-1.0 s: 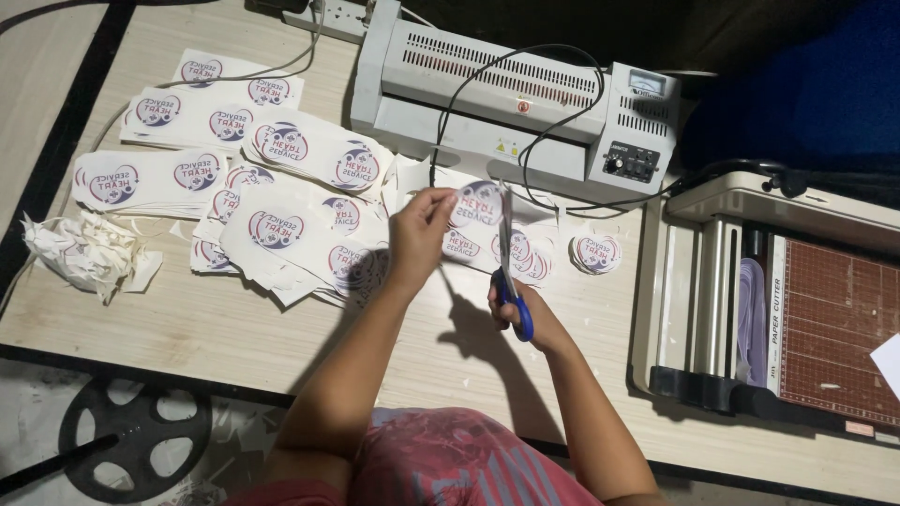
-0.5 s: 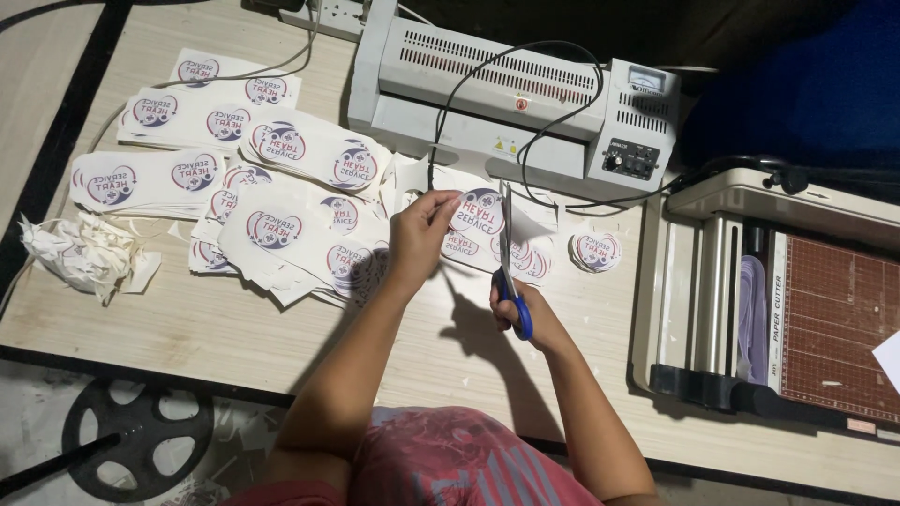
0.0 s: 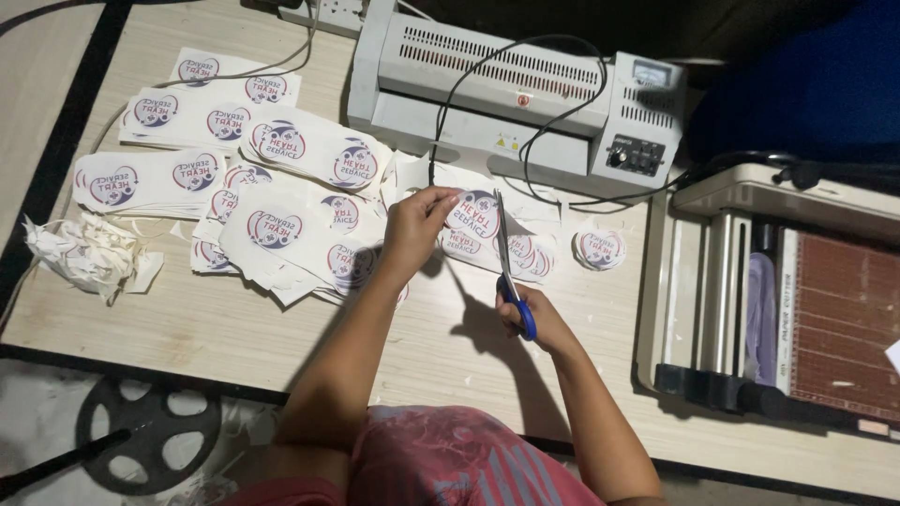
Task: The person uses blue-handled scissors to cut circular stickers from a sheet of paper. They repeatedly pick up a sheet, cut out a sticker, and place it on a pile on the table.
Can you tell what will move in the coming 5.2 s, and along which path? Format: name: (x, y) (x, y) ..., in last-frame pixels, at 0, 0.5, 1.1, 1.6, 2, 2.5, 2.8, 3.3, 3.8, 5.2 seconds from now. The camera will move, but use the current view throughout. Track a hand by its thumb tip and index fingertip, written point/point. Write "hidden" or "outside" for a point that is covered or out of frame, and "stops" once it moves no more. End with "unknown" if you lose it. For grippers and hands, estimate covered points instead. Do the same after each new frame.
blue-handled scissors: (508, 277) (583, 258) (661, 242) (643, 234) (638, 247) (645, 259) (537, 244) (495, 248) (499, 251) (514, 243)
round Heart Service sticker: (475, 215) (534, 234) (626, 259) (623, 255) (619, 261) (607, 254) stops
white paper strip with two stickers: hidden (491, 235) (491, 235) (491, 235) (491, 235) (491, 235) (491, 235) (460, 234) (462, 240) (478, 255)
left hand: (455, 198)/(458, 193) (525, 256)/(526, 257) (605, 269)/(598, 246) (611, 266)/(612, 249) (609, 261)/(612, 249) (490, 252)/(487, 217) (480, 259)/(476, 226) (423, 231)/(410, 201) (440, 231)/(426, 208) (448, 222)/(456, 225)
right hand: (502, 308)/(501, 308) (542, 262)/(551, 261) (641, 268)/(645, 261) (635, 273)/(648, 257) (631, 277)/(642, 263) (634, 276)/(644, 261) (545, 243)/(545, 234) (503, 269)/(510, 248) (512, 269)/(517, 252) (508, 271)/(506, 251)

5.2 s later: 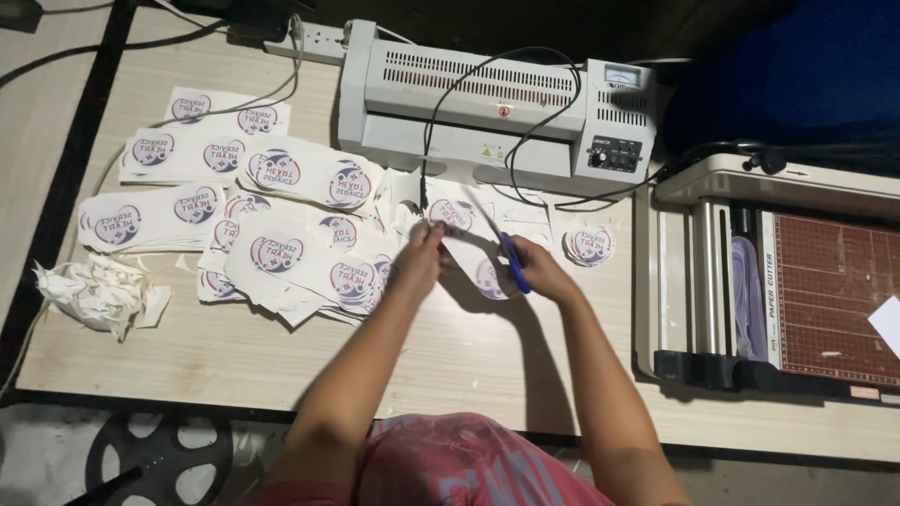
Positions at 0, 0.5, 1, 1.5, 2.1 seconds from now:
blue-handled scissors: (503, 245) (538, 251) (492, 309) (476, 280) (482, 284)
white paper strip with two stickers: (471, 259) (472, 228) (473, 216) (495, 221) (502, 217)
left hand: (440, 230)/(447, 232) (442, 238)/(440, 235) (452, 233)/(448, 226) (472, 240)/(473, 236) (470, 234)/(476, 228)
right hand: (500, 272)/(497, 253) (527, 282)/(547, 262) (487, 332)/(476, 335) (485, 301)/(460, 303) (467, 305)/(469, 307)

